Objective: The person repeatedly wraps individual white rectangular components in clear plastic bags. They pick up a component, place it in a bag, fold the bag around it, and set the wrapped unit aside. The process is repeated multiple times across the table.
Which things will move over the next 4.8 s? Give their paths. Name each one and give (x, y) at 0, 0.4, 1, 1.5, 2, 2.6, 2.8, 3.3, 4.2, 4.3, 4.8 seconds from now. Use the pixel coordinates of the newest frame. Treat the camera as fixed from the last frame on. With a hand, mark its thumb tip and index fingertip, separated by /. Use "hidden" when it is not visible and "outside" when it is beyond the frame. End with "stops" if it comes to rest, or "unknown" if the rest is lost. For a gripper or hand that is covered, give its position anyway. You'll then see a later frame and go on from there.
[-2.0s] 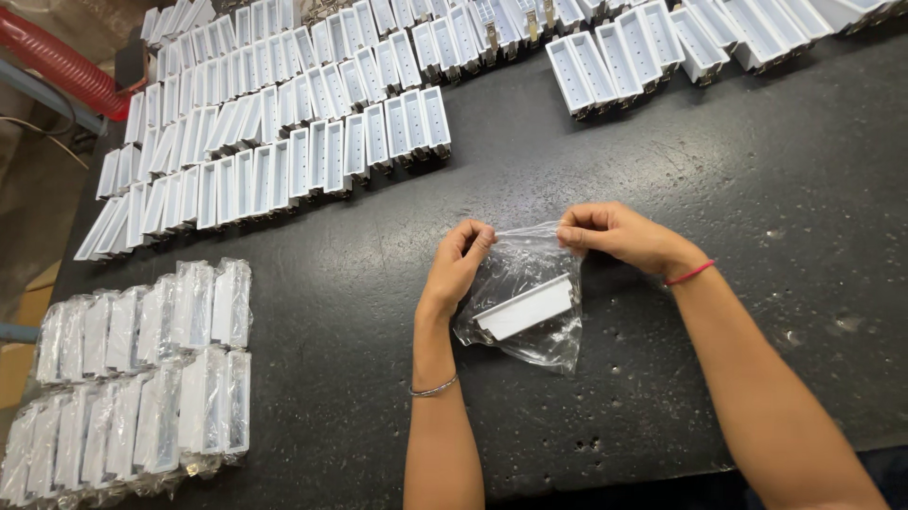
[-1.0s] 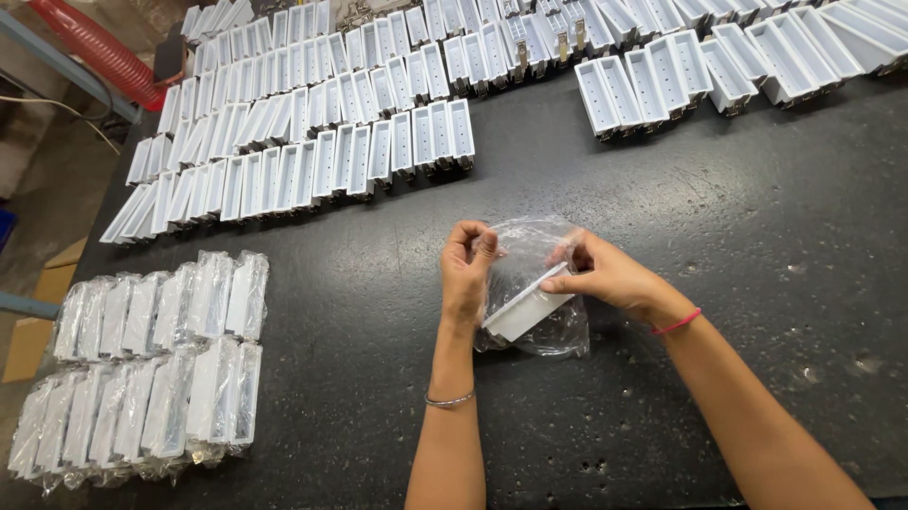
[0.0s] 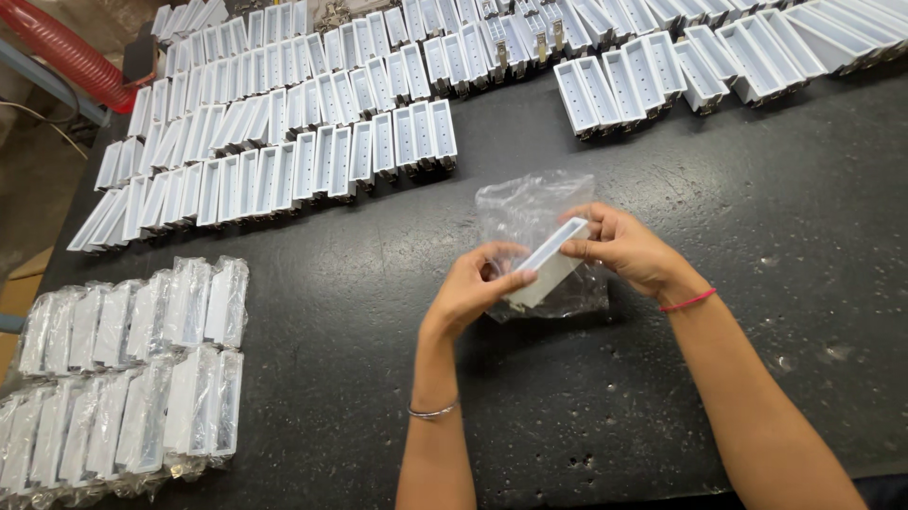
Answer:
white rectangular component: (548, 264) (520, 303) (542, 355) (544, 288) (530, 310) (531, 308) (529, 302) (518, 290) (527, 289) (527, 289) (533, 269)
clear plastic bag: (539, 244) (527, 289) (525, 345) (540, 270) (543, 294) (544, 291) (542, 288) (523, 270) (531, 263) (531, 263) (538, 253)
left hand: (526, 277)/(518, 255) (494, 246)/(486, 243) (508, 293)/(511, 264) (435, 239)/(445, 233) (534, 270)/(524, 261) (537, 272)/(540, 256) (542, 270)/(512, 254) (527, 253)/(511, 237) (533, 257)/(512, 238) stops
right hand: (566, 247)/(560, 222) (537, 296)/(528, 268) (548, 339)/(520, 312) (567, 275)/(549, 251) (548, 291)/(531, 267) (548, 294)/(530, 264) (548, 296)/(529, 262) (550, 266)/(533, 212) (558, 245)/(542, 224) (555, 248)/(538, 228) (555, 240)/(546, 227)

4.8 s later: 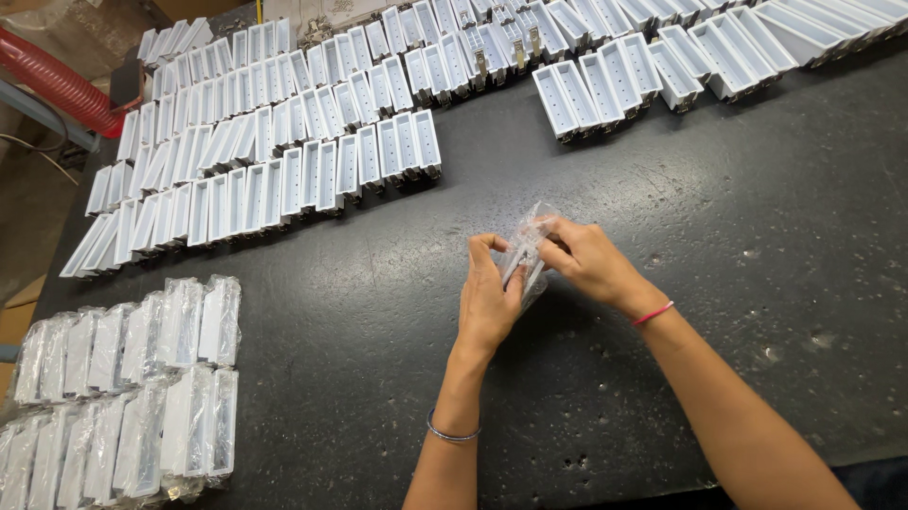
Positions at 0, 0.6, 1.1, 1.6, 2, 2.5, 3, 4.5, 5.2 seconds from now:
white rectangular component: (522, 272) (529, 270) (525, 270) (527, 269) (525, 269) (525, 269) (529, 270) (219, 318) (210, 308)
clear plastic bag: (526, 256) (536, 257) (532, 258) (528, 262) (526, 264) (526, 264) (530, 266) (219, 318) (210, 308)
left hand: (524, 265)/(497, 243) (524, 273)/(529, 240) (520, 270)/(529, 242) (523, 271)/(522, 240) (520, 266)/(519, 241) (525, 268)/(522, 244) (526, 270)/(527, 241) (416, 256)/(424, 218) (221, 297)/(203, 246)
right hand: (542, 243)/(533, 230) (543, 242)/(536, 238) (551, 231)/(535, 243) (540, 250)/(531, 245) (543, 256)/(525, 243) (543, 253)/(526, 245) (538, 244)/(533, 247) (565, 219)/(557, 203) (562, 220)/(551, 208)

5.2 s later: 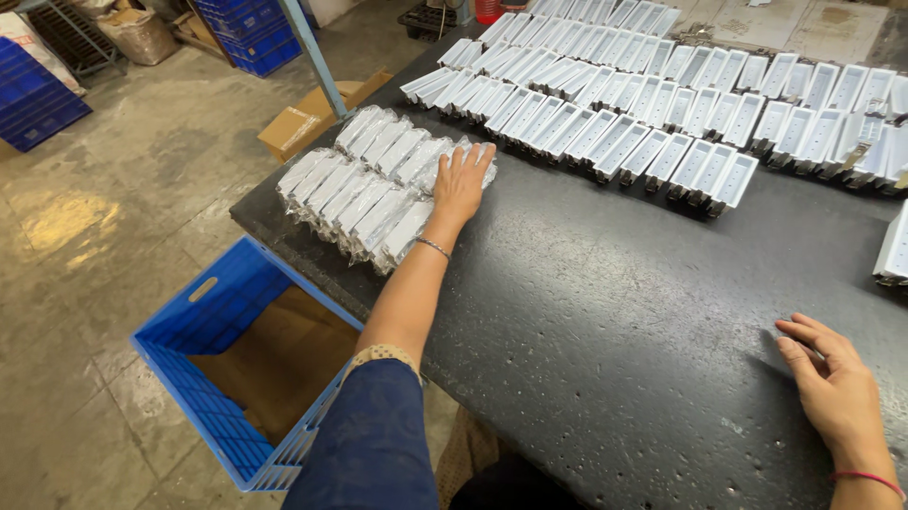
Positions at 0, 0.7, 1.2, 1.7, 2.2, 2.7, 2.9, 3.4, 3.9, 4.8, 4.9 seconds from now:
clear plastic bag: hidden hidden hidden hidden hidden outside outside (729, 355) (715, 307) stops
left hand: (473, 175)/(495, 135) (497, 179)/(500, 132) (735, 330)/(729, 277) (672, 299)/(678, 275) unknown
right hand: (786, 342)/(783, 324) (783, 342)/(781, 325) (840, 409)/(837, 384) outside outside outside outside (772, 323)/(773, 305) (766, 329)/(772, 330) (744, 340)/(759, 310) (736, 344)/(751, 311)

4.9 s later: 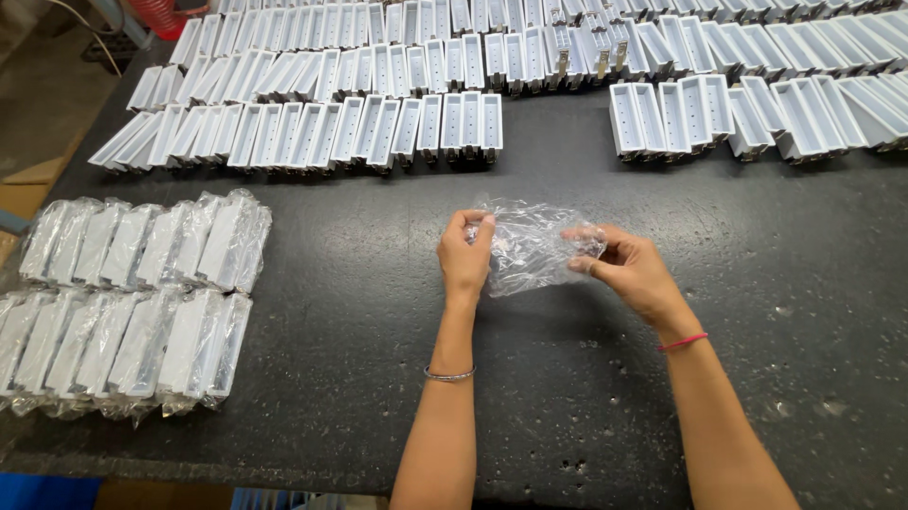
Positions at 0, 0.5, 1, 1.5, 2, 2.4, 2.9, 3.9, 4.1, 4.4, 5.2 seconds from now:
clear plastic bag: (539, 246) (530, 250) (526, 238) (501, 256) (466, 235) (464, 234) (482, 246) (521, 247) (519, 247) (530, 262) (544, 323)
white rectangular component: (626, 120) (626, 120) (626, 120) (626, 120) (619, 118) (618, 170) (576, 257) (517, 246) (515, 246) (498, 242) (538, 332)
left hand: (490, 209)/(484, 211) (468, 209)/(470, 211) (476, 221)/(462, 232) (519, 223)/(487, 205) (523, 239)/(515, 213) (527, 222)/(523, 207) (549, 227)/(547, 219) (586, 253)/(588, 221) (585, 252)/(585, 219) (567, 241)/(550, 201) (549, 284)/(539, 273)
right hand: (572, 267)/(568, 231) (570, 284)/(584, 201) (564, 281)/(582, 199) (538, 296)/(550, 220) (607, 172)/(625, 145) (611, 202)/(630, 201) (602, 245)/(603, 255) (595, 295)/(574, 262) (563, 283)/(552, 263) (561, 288)/(550, 275) (589, 287)/(579, 259)

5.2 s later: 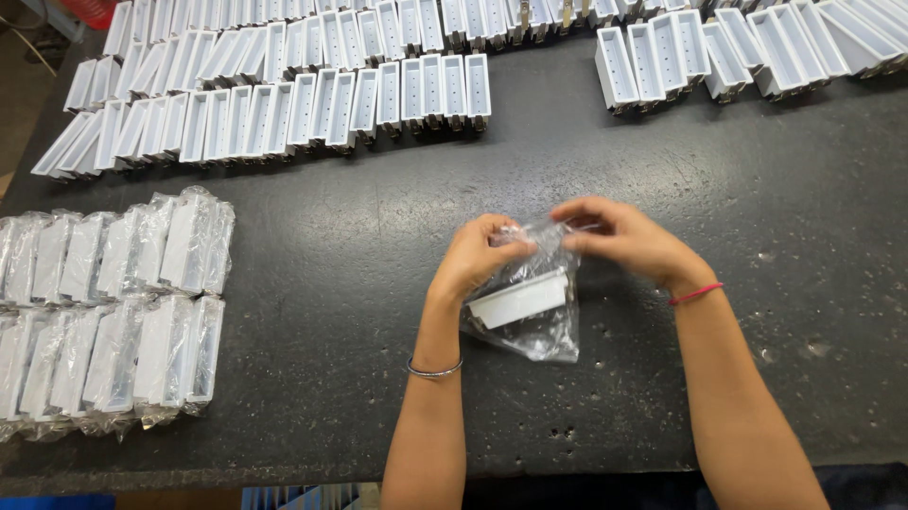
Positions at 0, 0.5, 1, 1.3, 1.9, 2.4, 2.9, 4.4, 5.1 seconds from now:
clear plastic bag: (526, 290) (519, 237) (532, 207) (529, 258) (524, 290) (533, 224) (538, 236) (539, 223) (542, 227)
white rectangular component: (519, 300) (517, 253) (551, 227) (546, 266) (552, 297) (550, 244) (541, 250) (540, 236) (544, 236)
left hand: (529, 250)/(519, 240) (494, 195)/(482, 190) (412, 169)/(418, 169) (495, 188)/(488, 177) (441, 196)/(445, 190) (536, 225)/(525, 214) (528, 210)/(514, 200) (536, 236)/(520, 196) (537, 234)/(520, 205)
right hand: (568, 249)/(557, 222) (541, 247)/(532, 228) (575, 218)/(565, 201) (562, 238)/(546, 227) (566, 256)/(542, 248) (583, 215)/(563, 198) (568, 227)/(552, 211) (568, 209)/(564, 188) (568, 219)/(553, 202)

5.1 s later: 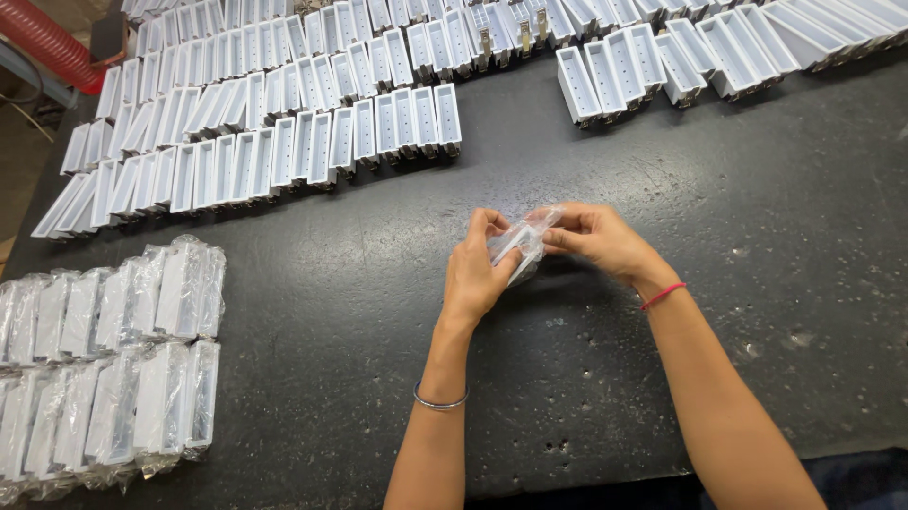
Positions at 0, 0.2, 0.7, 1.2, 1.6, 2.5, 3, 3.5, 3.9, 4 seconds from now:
left hand: (518, 250)/(498, 223) (517, 249)/(497, 224) (509, 250)/(528, 218) (513, 244)/(521, 216) (519, 247)/(529, 221) (520, 253)/(525, 238) (527, 243)/(507, 227) stops
right hand: (546, 233)/(531, 217) (543, 232)/(526, 218) (542, 221)/(532, 217) (538, 217)/(529, 217) (556, 201)/(539, 219) (537, 223)/(535, 221) (533, 223)/(534, 221) (543, 227)/(530, 231) (544, 235)/(532, 234) (542, 236)/(531, 233)

